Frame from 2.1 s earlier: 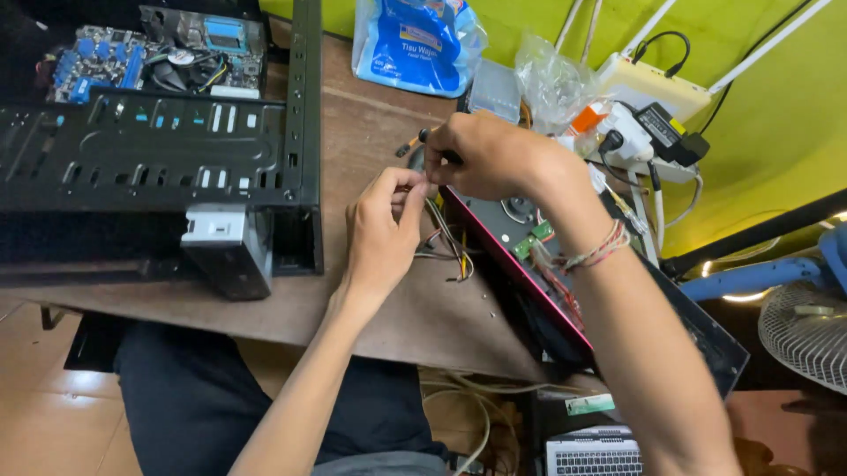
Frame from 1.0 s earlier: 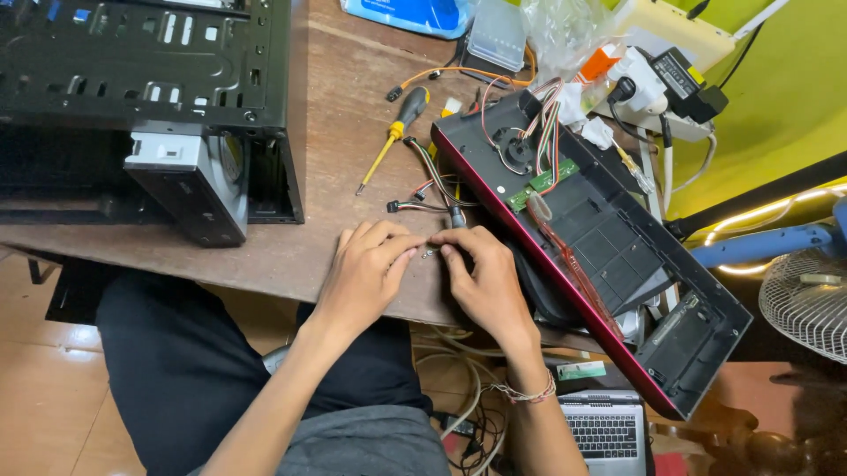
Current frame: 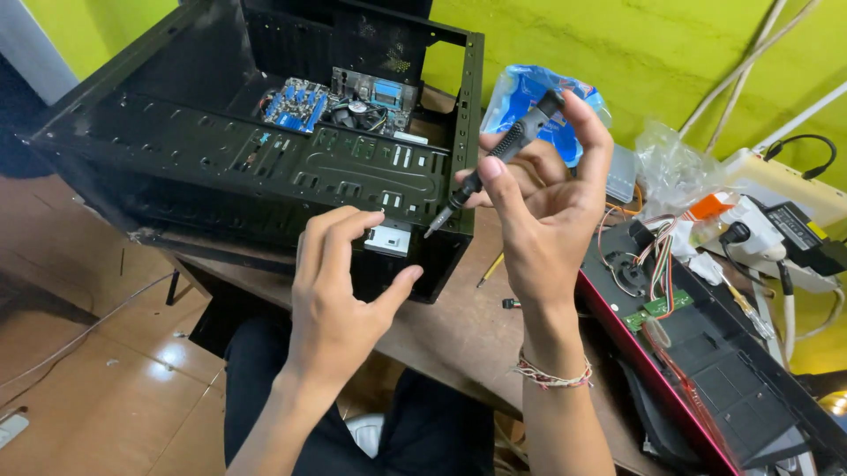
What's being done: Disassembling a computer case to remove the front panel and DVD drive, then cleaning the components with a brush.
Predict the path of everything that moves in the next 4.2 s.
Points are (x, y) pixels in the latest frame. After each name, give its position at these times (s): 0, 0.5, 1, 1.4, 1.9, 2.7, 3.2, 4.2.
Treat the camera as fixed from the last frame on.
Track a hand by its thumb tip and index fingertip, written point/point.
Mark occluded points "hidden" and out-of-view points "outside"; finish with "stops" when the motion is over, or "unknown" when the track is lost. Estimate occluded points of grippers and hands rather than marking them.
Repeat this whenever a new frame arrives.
black and grey precision screwdriver: (500, 156) (509, 213) (515, 300) (510, 286) (498, 286) stops
left hand: (409, 275)/(377, 214) (401, 271)/(376, 228) (496, 322)/(492, 312) (490, 321)/(493, 312) (409, 315)/(407, 299) (358, 305)/(348, 265) (407, 293)/(364, 254) (338, 259)/(335, 267)
right hand: (488, 167)/(567, 97) (500, 215)/(564, 155) (501, 298)/(525, 267) (495, 290)/(513, 266) (446, 286)/(454, 278) (437, 281)/(438, 269) (433, 274)/(439, 264) (471, 221)/(495, 194)

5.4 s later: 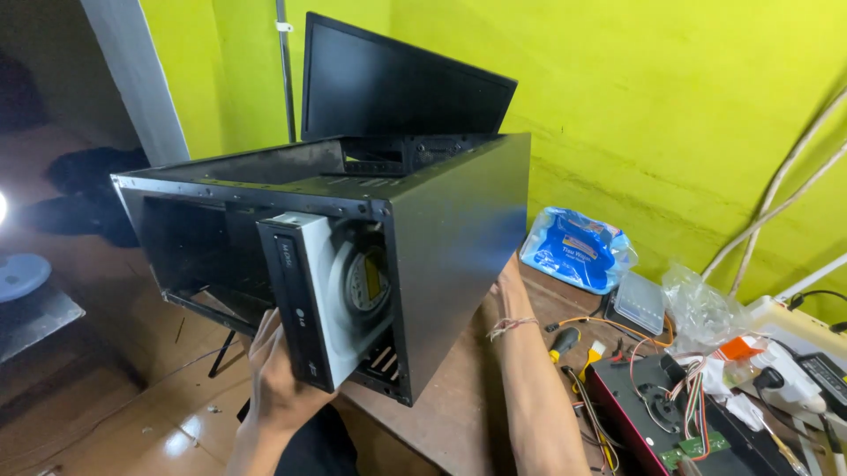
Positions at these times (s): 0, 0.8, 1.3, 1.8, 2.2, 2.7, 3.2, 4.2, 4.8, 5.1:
black computer case with DVD drive: (337, 245) (353, 177) (389, 203) (388, 202) (418, 192) (407, 185) (391, 190) (395, 279) (394, 275) (399, 301)
left hand: (345, 352)/(328, 321) (215, 212)/(166, 157) (262, 176)/(225, 178) (261, 153)/(237, 174) (241, 182)/(254, 178) (243, 214)/(262, 220) (217, 194)/(217, 199) (270, 193)/(270, 229) (267, 226)/(265, 239) (273, 279)/(270, 297)
right hand: (509, 221)/(503, 212) (566, 190)/(570, 168) (581, 197)/(588, 171) (553, 190)/(577, 158) (571, 207)/(561, 203) (519, 217)/(534, 204) (538, 185)/(527, 204) (547, 243)/(550, 286) (538, 223)/(542, 259) (507, 206)/(514, 238)

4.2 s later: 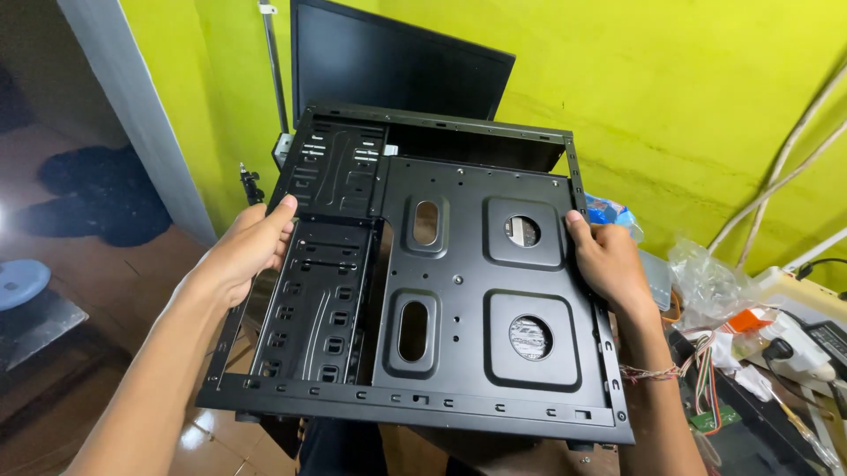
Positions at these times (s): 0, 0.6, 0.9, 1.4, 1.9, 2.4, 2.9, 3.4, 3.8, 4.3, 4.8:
black computer case with DVD drive: (430, 271) (426, 267) (432, 291) (426, 287) (423, 272) (426, 273) (427, 280) (433, 288) (426, 277) stops
left hand: (294, 194)/(295, 230) (294, 227)/(291, 240) (310, 282)/(305, 299) (389, 338)/(370, 363) (408, 328)/(385, 341) (414, 333)/(390, 342) (427, 338)/(398, 348) (443, 350)/(405, 345) (420, 352)/(397, 396) (433, 352)/(433, 367) (660, 466)/(659, 466)
right hand: (576, 222)/(579, 265) (563, 201)/(567, 237) (528, 186)/(536, 217) (482, 162)/(485, 170) (468, 150)/(469, 153) (470, 149)/(473, 154) (466, 145)/(469, 151) (475, 158)/(479, 157) (483, 167)/(492, 163) (499, 239)/(512, 227) (632, 444)/(640, 432)

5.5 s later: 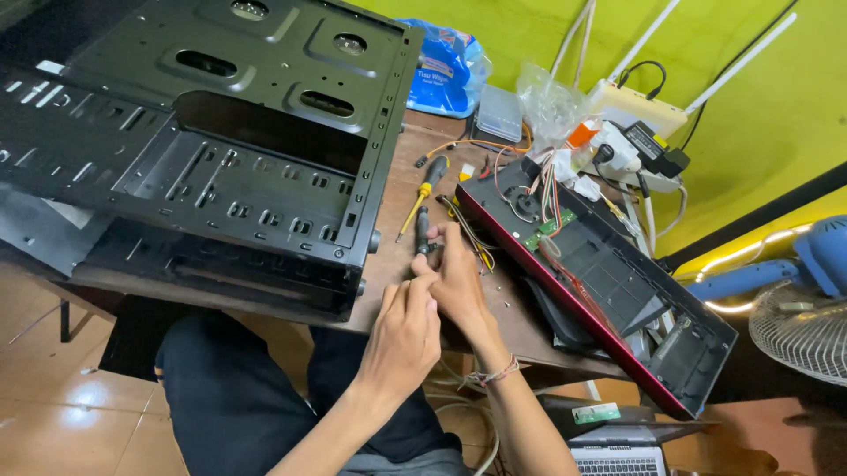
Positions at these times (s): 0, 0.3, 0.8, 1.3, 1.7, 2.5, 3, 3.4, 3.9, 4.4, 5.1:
black and grey precision screwdriver: (422, 234) (434, 220) (351, 139) outside outside outside outside outside outside outside outside
left hand: (434, 309)/(438, 275) (423, 309)/(415, 287) (299, 278)/(286, 258) outside outside outside outside outside outside outside outside
right hand: (422, 262)/(431, 238) (438, 263)/(458, 243) (324, 203)/(325, 139) outside outside outside outside outside outside outside outside

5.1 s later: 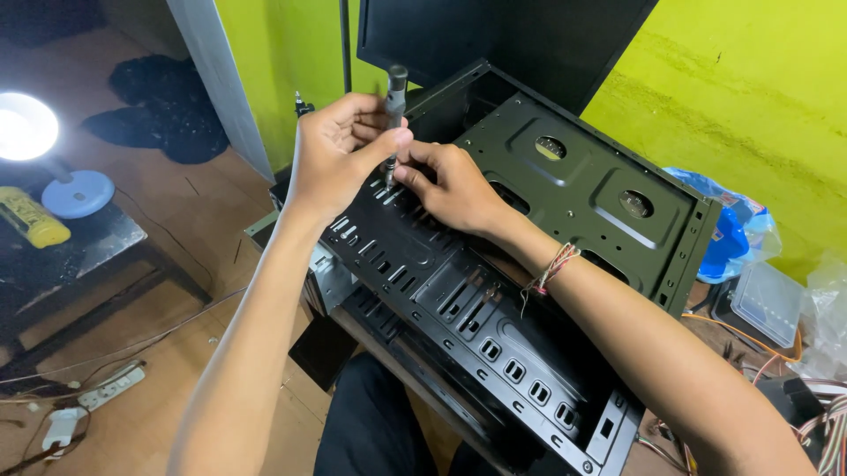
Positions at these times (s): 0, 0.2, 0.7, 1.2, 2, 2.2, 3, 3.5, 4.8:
black and grey precision screwdriver: (394, 116) (369, 117) (389, 117) (401, 110) (355, 99) (360, 97) (364, 97) stops
left hand: (411, 134)/(400, 111) (414, 132)/(404, 114) (419, 148)/(404, 121) (410, 144)/(402, 138) (391, 113)/(354, 120) (392, 115)/(357, 123) (393, 120)/(365, 123) stops
right hand: (397, 174)/(397, 179) (386, 182)/(392, 176) (391, 189)/(398, 175) (396, 194)/(397, 188) (390, 188)/(394, 186) (390, 191)/(394, 185) stops

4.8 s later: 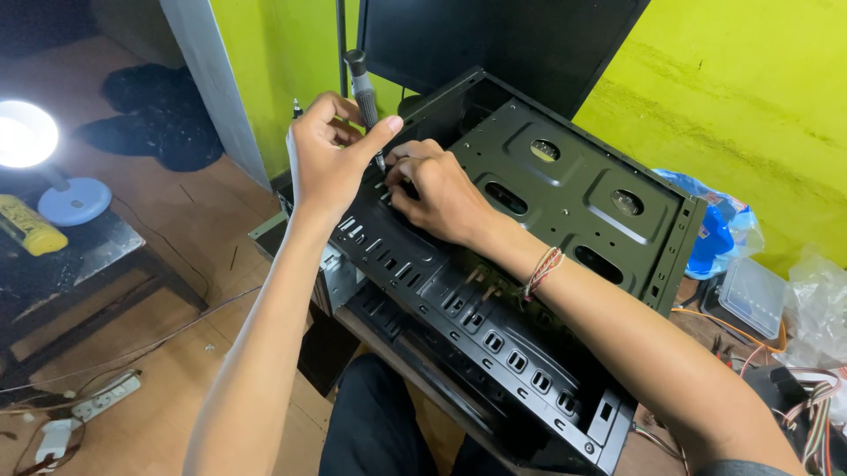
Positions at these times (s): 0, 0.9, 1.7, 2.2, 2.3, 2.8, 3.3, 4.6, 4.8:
black computer case with DVD drive: (490, 262) (490, 262) (490, 262) (490, 262) (490, 262) (452, 265) (452, 269) stops
black and grey precision screwdriver: (367, 106) (707, 330) (644, 446) (631, 452) stops
left hand: (398, 120)/(362, 126) (739, 437)/(727, 408) outside outside outside (382, 325)/(395, 328) (390, 305)/(411, 302) (414, 317)/(431, 324) (416, 315)/(430, 363)
right hand: (393, 195)/(393, 188) (710, 443)/(708, 423) outside (833, 406)/(810, 452) (781, 313)/(771, 333) (557, 112)/(571, 117) (554, 115)/(585, 150) (547, 116)/(580, 148) (552, 120)/(571, 143)

